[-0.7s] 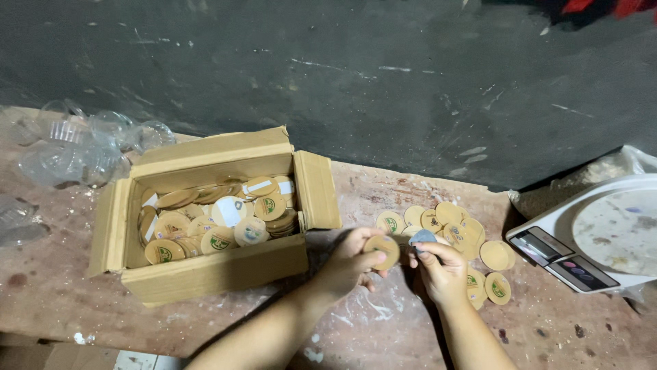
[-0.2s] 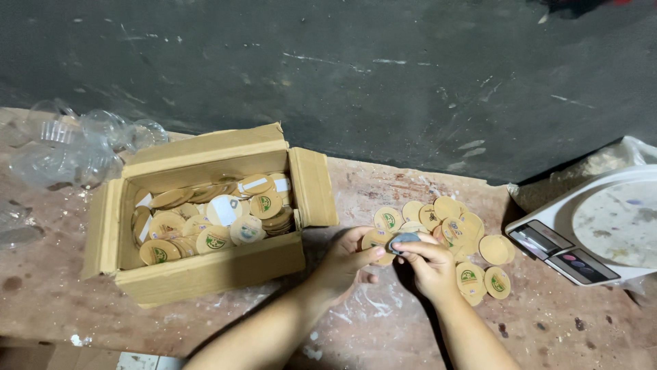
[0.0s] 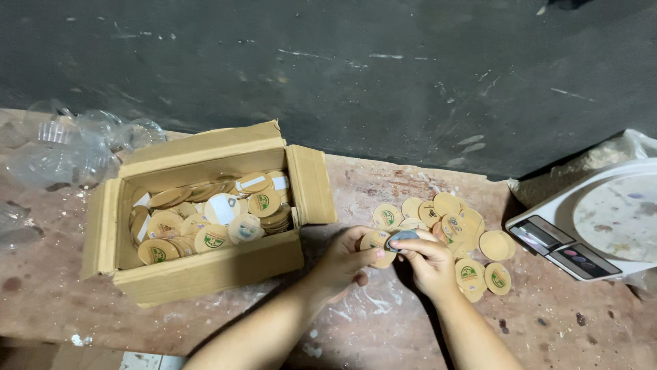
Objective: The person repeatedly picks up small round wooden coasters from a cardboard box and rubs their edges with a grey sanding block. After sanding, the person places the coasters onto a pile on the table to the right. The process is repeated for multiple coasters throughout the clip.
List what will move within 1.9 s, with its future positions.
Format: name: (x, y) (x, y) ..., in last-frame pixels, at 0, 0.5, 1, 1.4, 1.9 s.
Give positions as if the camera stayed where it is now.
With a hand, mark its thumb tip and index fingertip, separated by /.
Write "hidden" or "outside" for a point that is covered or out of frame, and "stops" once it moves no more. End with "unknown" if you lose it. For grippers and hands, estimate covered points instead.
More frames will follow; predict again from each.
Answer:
round wooden coaster: (378, 249) (368, 239) (378, 253) (385, 246) (371, 232)
grey sanding block: (402, 241) (390, 246) (403, 242) (410, 229) (398, 245)
left hand: (386, 253)/(384, 240) (375, 243)/(373, 234) (385, 257)/(382, 249) (385, 249)/(386, 227) (370, 233)/(373, 223)
right hand: (398, 246)/(390, 243) (391, 253)/(382, 252) (398, 246)/(390, 245) (408, 237)/(401, 232) (400, 255)/(389, 248)

